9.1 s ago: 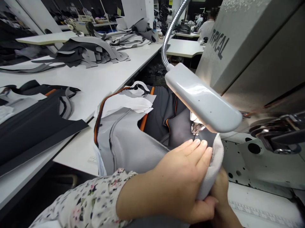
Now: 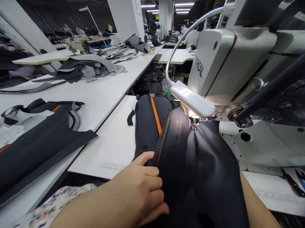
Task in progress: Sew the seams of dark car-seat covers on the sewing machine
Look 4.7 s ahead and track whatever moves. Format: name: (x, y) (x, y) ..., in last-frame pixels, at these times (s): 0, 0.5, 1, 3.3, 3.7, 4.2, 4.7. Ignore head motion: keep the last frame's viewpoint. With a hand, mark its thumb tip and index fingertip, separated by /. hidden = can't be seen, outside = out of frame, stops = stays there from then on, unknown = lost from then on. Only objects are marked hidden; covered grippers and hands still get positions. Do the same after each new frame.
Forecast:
dark car-seat cover with orange stripe: (183, 155) (182, 150) (182, 145) (170, 151) (171, 151) (166, 156) (167, 146)
left hand: (170, 208)/(152, 210) (185, 172)/(193, 150) (185, 173)/(193, 157) (183, 129)/(197, 134) (159, 161)/(173, 166) (178, 144)/(190, 147) (182, 149)/(181, 152)

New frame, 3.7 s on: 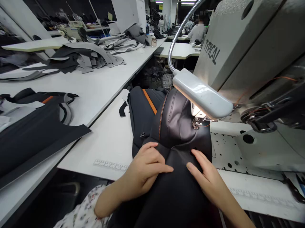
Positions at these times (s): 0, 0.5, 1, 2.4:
dark car-seat cover with orange stripe: (169, 152) (164, 158) (166, 146) (172, 140)
left hand: (156, 164)/(172, 171) (179, 146)/(191, 149) (182, 151)/(180, 154) (194, 145)/(194, 147)
right hand: (187, 164)/(186, 153) outside/(172, 194) (210, 157)/(197, 142) (213, 127)/(203, 124)

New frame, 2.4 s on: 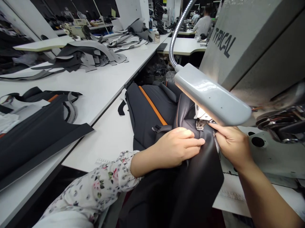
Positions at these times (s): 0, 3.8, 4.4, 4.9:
dark car-seat cover with orange stripe: (174, 142) (172, 130) (172, 131) (178, 133)
left hand: (197, 149)/(198, 151) (194, 160)/(196, 160) (203, 166)/(205, 168) (197, 177)/(205, 177)
right hand: (219, 129)/(208, 126) (234, 202)/(220, 164) (222, 218)/(206, 220) (233, 179)/(212, 166)

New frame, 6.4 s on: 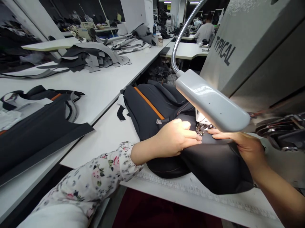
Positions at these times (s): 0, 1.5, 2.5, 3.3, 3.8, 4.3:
dark car-seat cover with orange stripe: (179, 133) (172, 130) (172, 130) (171, 130) (170, 127) (170, 127)
right hand: (226, 141)/(215, 142) (218, 197)/(198, 167) (217, 160)/(200, 154) (216, 152)/(204, 152) (227, 147)/(208, 143) (225, 147)/(208, 139)

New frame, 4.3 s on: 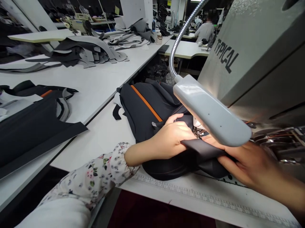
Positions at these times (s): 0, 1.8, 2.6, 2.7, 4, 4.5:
dark car-seat cover with orange stripe: (167, 130) (166, 126) (171, 128) (171, 130) (146, 166) (146, 173)
right hand: (221, 151)/(204, 143) (214, 150)/(205, 157) unknown

